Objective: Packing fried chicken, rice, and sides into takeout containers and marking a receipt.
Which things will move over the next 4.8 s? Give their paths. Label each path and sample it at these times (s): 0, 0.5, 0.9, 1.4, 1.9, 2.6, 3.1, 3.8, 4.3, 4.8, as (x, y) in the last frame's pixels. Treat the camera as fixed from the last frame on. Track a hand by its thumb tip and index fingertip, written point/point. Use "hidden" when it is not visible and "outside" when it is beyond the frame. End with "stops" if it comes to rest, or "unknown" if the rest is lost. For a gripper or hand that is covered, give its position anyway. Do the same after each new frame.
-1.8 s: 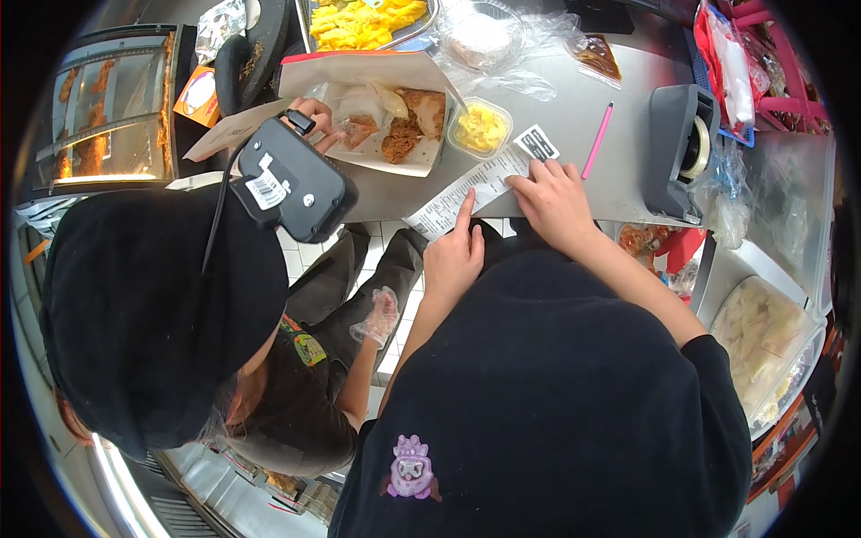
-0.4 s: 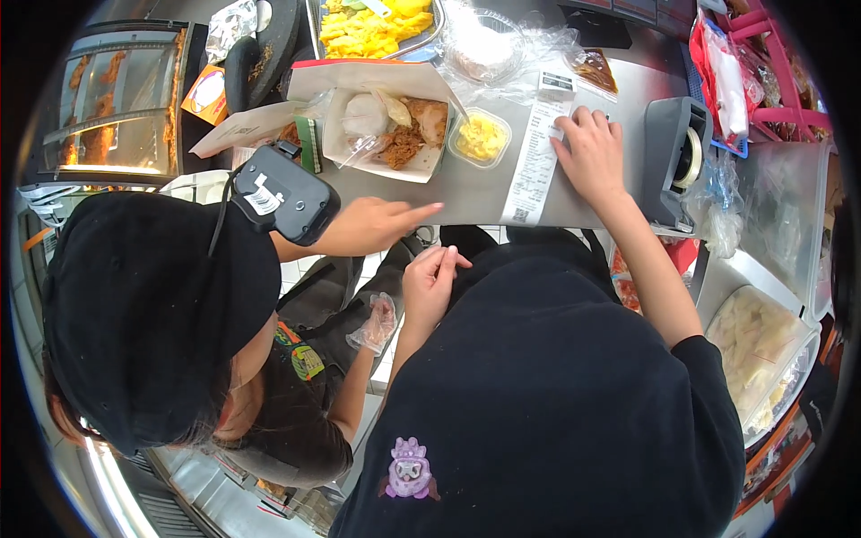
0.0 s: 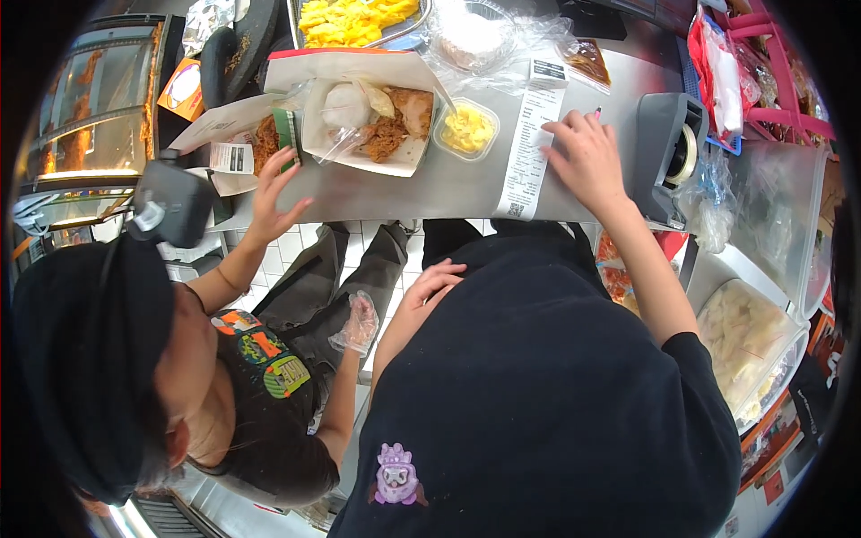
red takeout box: (363, 114) (363, 114) (362, 120) (377, 121) (381, 142) (388, 155) (383, 160) (369, 156) (366, 150) (365, 146)
left hand: (455, 293)/(463, 281) (315, 194)/(314, 183) (284, 93)/(280, 76) (322, 107)/(328, 81) (326, 138)/(326, 107) (335, 161)/(344, 142) (331, 195)/(341, 163) (344, 190)/(324, 135) (331, 184)/(346, 134) unknown
right hand: (550, 152)/(550, 132) (527, 121)/(533, 98) (448, 117)/(456, 111) (442, 164)/(458, 119) (438, 171)/(450, 149) (428, 174)/(428, 159) (438, 174)/(445, 132) (440, 178)/(449, 133) (435, 167)/(438, 134) (425, 160)/(431, 131)

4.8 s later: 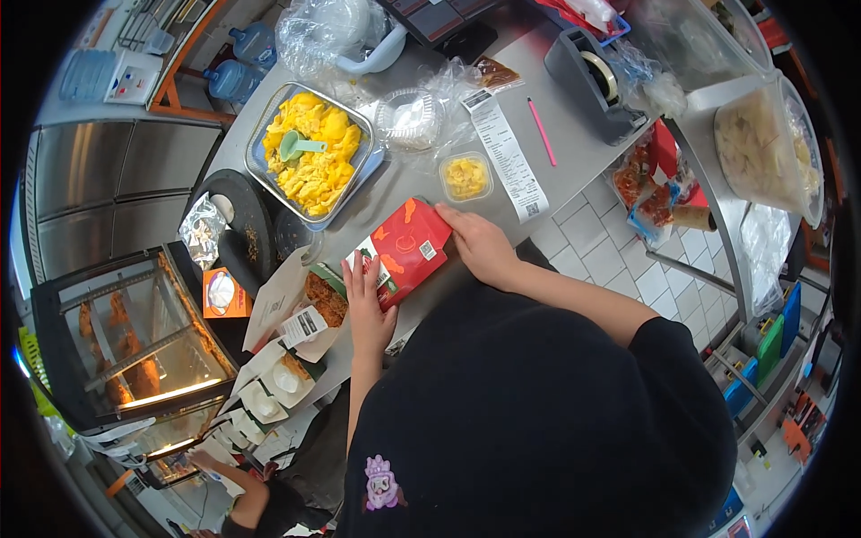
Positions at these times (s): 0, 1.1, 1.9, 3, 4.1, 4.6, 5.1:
red takeout box: (402, 253) (402, 265) (406, 280) (399, 269) (396, 262) (398, 257) (404, 252)
right hand: (450, 233)/(438, 210) (438, 235)/(426, 215) (440, 263)/(425, 238) (453, 267)/(422, 254) (466, 252)/(448, 250) (466, 259)/(447, 257) (578, 113)/(584, 100)

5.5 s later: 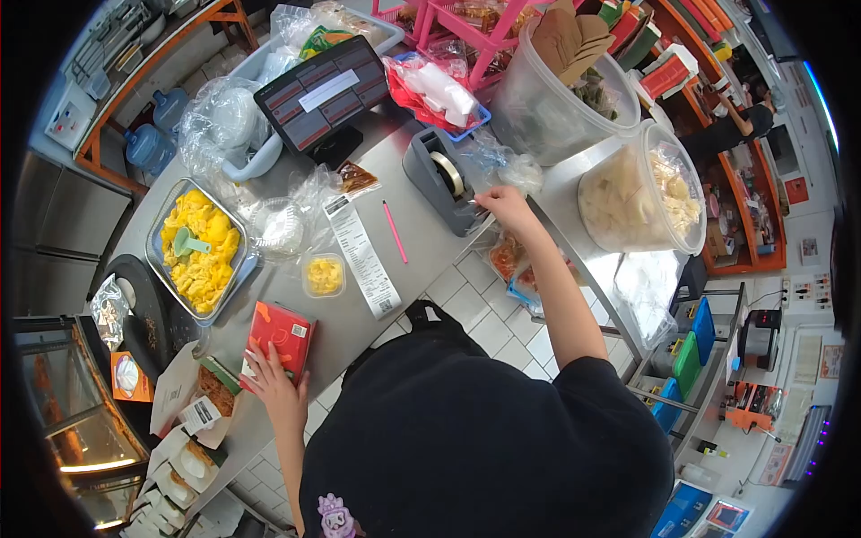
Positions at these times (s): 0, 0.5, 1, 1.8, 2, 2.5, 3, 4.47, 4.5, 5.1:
right hand: (474, 198)/(477, 205) (465, 196)/(466, 203) (483, 188)/(479, 196) (485, 196)/(489, 207) (490, 195)/(498, 203) (494, 196)/(504, 203) (490, 198)/(502, 205) (307, 346)/(310, 346) (308, 346)/(311, 345) (314, 341)/(318, 344)

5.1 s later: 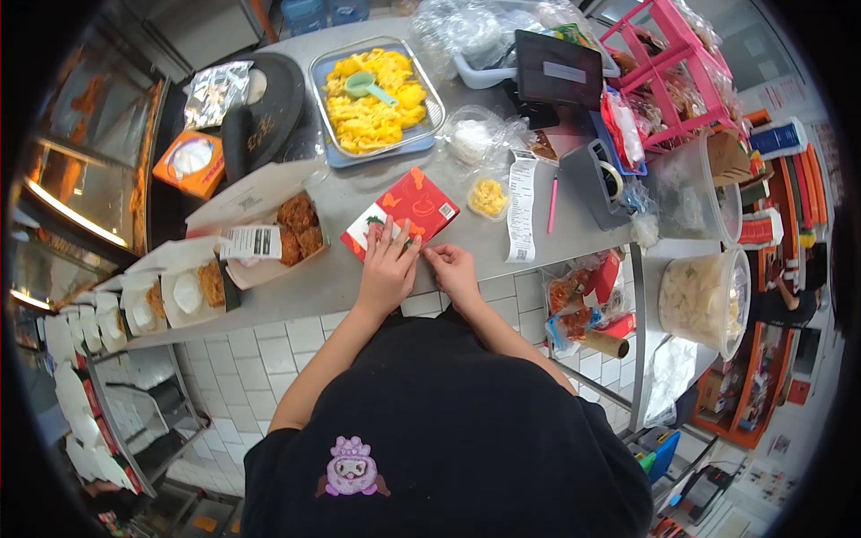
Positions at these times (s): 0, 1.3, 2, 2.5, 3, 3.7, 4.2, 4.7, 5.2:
red takeout box: (400, 219) (401, 216) (455, 217) stops
small clear tub of yellow food: (487, 196) (479, 219) (467, 206) (459, 221) stops
left hand: (413, 257)/(418, 241) (404, 252)/(403, 248) (423, 250)/(415, 232) (422, 158)/(422, 167) (429, 171)/(429, 176) (603, 209)/(625, 188) (594, 209)/(620, 197) (594, 218)/(621, 209) (518, 85)/(523, 68)
right hand: (427, 248)/(425, 254) (480, 222)/(490, 219) (469, 214)/(481, 207) (478, 172)/(474, 181) (579, 193)/(582, 193) (613, 215)/(613, 219) (612, 226)/(609, 230) (614, 228)/(614, 235) (608, 250)/(615, 248)

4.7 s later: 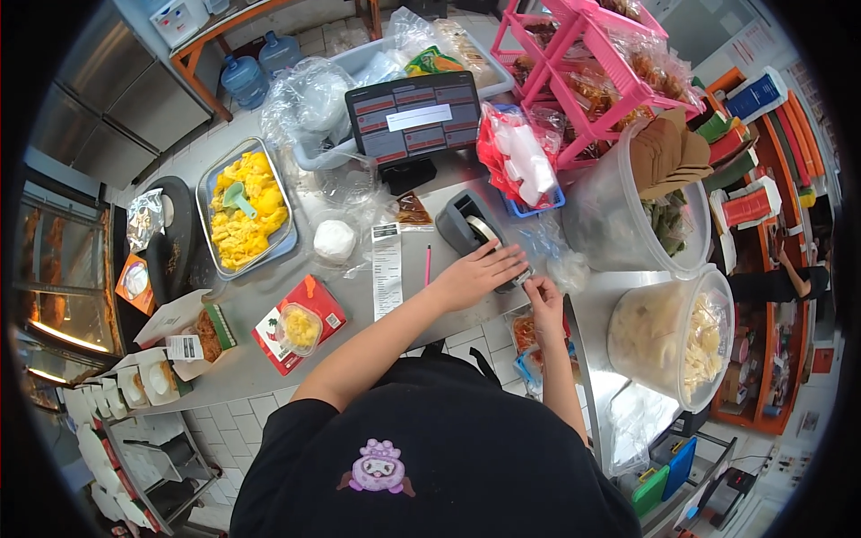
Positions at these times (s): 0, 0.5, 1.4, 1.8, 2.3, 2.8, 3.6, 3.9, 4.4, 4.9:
clear clamshell of white rice: (334, 241) (334, 241) (344, 236) (352, 241) (352, 239) (355, 239) (337, 238) (337, 238) (349, 239) (357, 239)
left hand: (492, 279)/(525, 262) (347, 163)/(346, 143) (320, 262)/(317, 249) (338, 276)/(338, 277) (342, 271)/(344, 271) (344, 274)/(347, 271) (332, 275)/(336, 279) (333, 276)/(333, 270) (322, 217)/(318, 220) (341, 263)/(328, 248)
right hand: (526, 282)/(527, 290) (526, 306)/(533, 303) (364, 267)/(364, 269) (366, 280)/(362, 277) (354, 278)/(349, 277) (360, 279)/(356, 282) (341, 290)/(337, 286) (343, 285)/(345, 287) (370, 280)/(372, 282) (357, 277)/(359, 282)

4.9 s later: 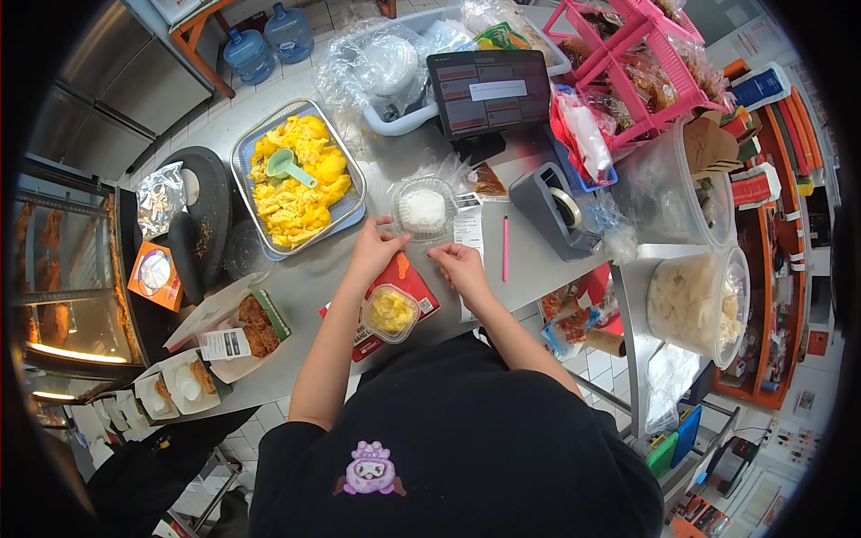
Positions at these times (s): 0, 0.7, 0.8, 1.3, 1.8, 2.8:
left hand: (408, 236)/(387, 220) (411, 233)/(401, 230) (409, 232)/(401, 231) (414, 232)/(404, 233) (419, 232)/(406, 233) (368, 357)/(336, 338)
right hand: (429, 250)/(429, 254) (431, 242)/(430, 246) (431, 241)/(431, 243) (438, 236)/(437, 243) (443, 230)/(443, 231) (421, 311)/(414, 266)

